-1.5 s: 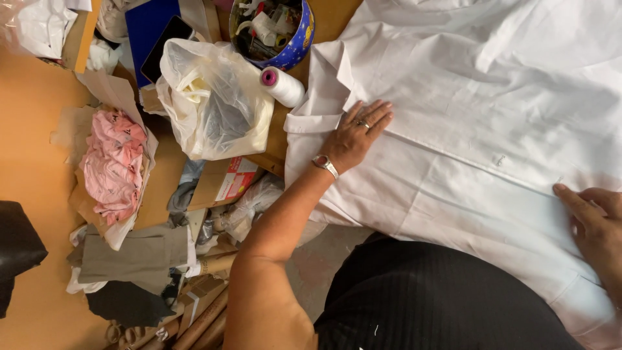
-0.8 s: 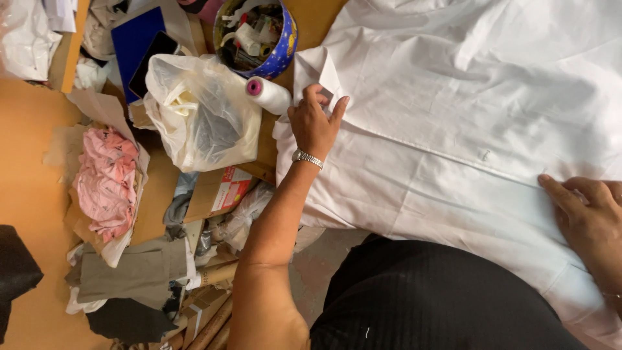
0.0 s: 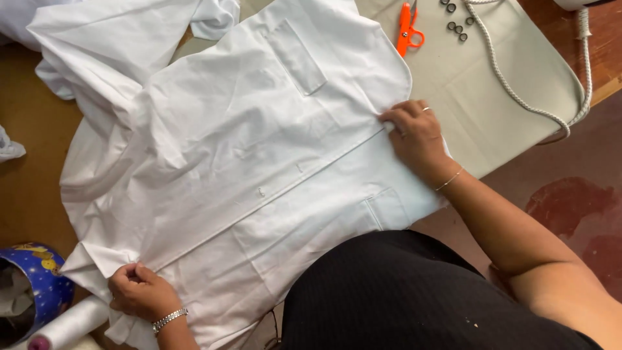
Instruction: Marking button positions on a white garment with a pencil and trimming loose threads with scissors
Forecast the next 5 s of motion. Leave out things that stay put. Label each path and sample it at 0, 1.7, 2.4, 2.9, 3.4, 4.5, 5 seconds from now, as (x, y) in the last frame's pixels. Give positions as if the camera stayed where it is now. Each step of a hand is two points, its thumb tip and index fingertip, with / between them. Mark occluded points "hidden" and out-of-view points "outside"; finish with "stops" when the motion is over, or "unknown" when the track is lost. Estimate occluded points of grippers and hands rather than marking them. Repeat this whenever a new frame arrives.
white collared garment: (238, 170) (252, 158) (235, 171) (238, 173) (242, 179) (228, 182) (228, 182)
left hand: (140, 270)/(135, 270) (135, 257)/(125, 259) (148, 265)/(149, 269) (148, 272)/(150, 272) (165, 266)/(148, 272) (124, 331)/(104, 326) outside
right hand: (393, 128)/(380, 120) (340, 125)/(346, 116) (415, 88)/(410, 67) (369, 169)/(371, 118) (341, 183)/(330, 151) unknown

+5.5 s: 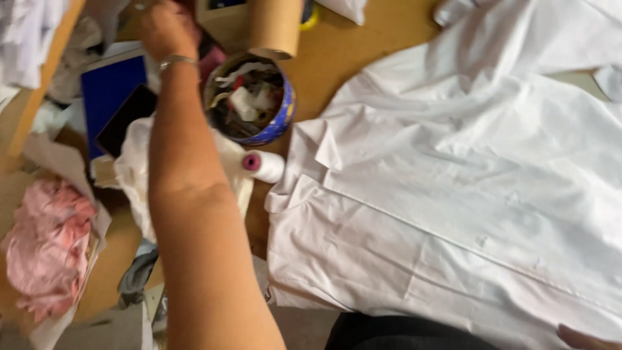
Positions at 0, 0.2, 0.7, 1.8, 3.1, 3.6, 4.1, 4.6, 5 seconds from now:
green pencil: hidden hidden (572, 342) (597, 295) (519, 257) (582, 317) (605, 286) (604, 276) (604, 276)
left hand: (180, 19)/(181, 18) (219, 33)/(219, 31) outside (520, 274)/(528, 269) (477, 256)/(478, 251) (468, 244)/(481, 248) (463, 220)/(471, 217) (458, 216)/(477, 230) (463, 215)/(476, 228)

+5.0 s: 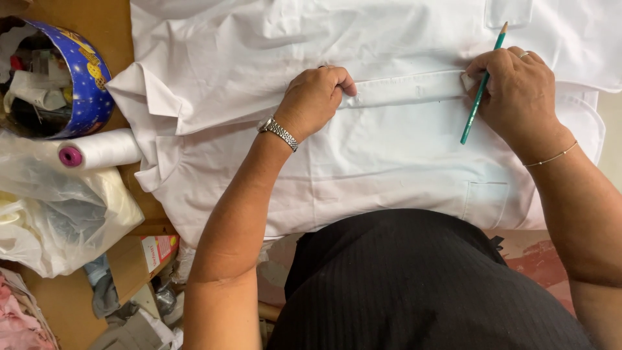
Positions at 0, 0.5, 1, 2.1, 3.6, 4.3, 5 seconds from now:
white collared garment: (345, 60) (343, 61) (348, 66) (337, 84) (354, 53) (349, 78) (344, 79)
green pencil: (484, 84) (484, 84) (486, 101) (411, 98) hidden (490, 121) (451, 124)
left hand: (331, 90)/(351, 98) (332, 91)/(351, 98) (338, 107)/(350, 103) (338, 124)/(349, 120) (222, 77)/(233, 70) (257, 106)/(268, 105) (351, 118)/(355, 118)
right hand: (483, 81)/(480, 70) (483, 82)/(481, 72) (479, 93)/(482, 89) (366, 114)/(371, 105) unknown

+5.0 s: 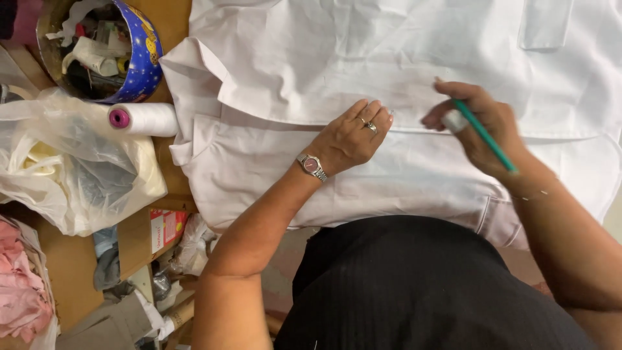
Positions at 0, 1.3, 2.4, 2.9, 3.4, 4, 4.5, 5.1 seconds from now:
green pencil: (480, 131) (405, 110) hidden hidden (532, 197) (617, 170) (473, 151) (461, 144)
left hand: (383, 116)/(387, 117) (378, 117)/(381, 119) (301, 126)/(280, 89) (250, 116)/(252, 105) (243, 114)/(246, 104) (270, 121)/(251, 110) (427, 128)/(428, 128) (432, 121)/(433, 117)
right hand: (451, 113)/(442, 90) (391, 113)/(398, 110) unknown

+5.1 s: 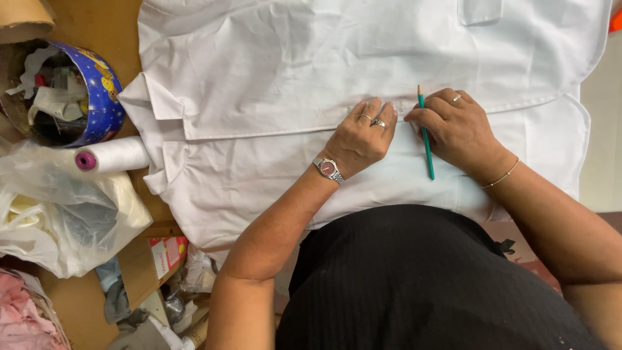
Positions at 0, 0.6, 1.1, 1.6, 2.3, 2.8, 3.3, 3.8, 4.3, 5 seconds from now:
white collared garment: (340, 80) (340, 67) (339, 65) (337, 68) (334, 77) (334, 77) (334, 77) (334, 77) (334, 77) (335, 63)
green pencil: (426, 132) (434, 100) (502, 119) (480, 109) (445, 95) (437, 85) (395, 109) (390, 94) (374, 94) (478, 97)
left hand: (392, 115)/(393, 111) (394, 98)/(389, 106) (394, 90)/(389, 98) (384, 101)/(389, 107) (390, 110)/(393, 109) (384, 113)/(387, 110) (343, 120)/(345, 119) (342, 121)/(343, 118) (341, 120)/(344, 118) (327, 89)/(319, 88)
right hand: (416, 119)/(414, 118) (437, 92)/(426, 86) (461, 93)/(447, 81) (440, 94)/(438, 85) (411, 99)/(413, 96) (413, 92)/(419, 91) (355, 107)/(351, 100) (351, 108)/(354, 101) (358, 112)/(357, 103) (476, 88)/(474, 74)

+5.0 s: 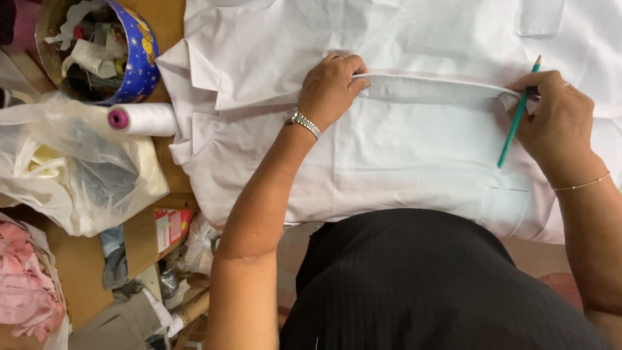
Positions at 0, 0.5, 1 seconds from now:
green pencil: (519, 112) (522, 93) hidden
left hand: (367, 83)/(360, 81) (367, 70)/(356, 68) (421, 12)/outside
right hand: (517, 103)/(519, 88) (524, 78)/(534, 63) unknown

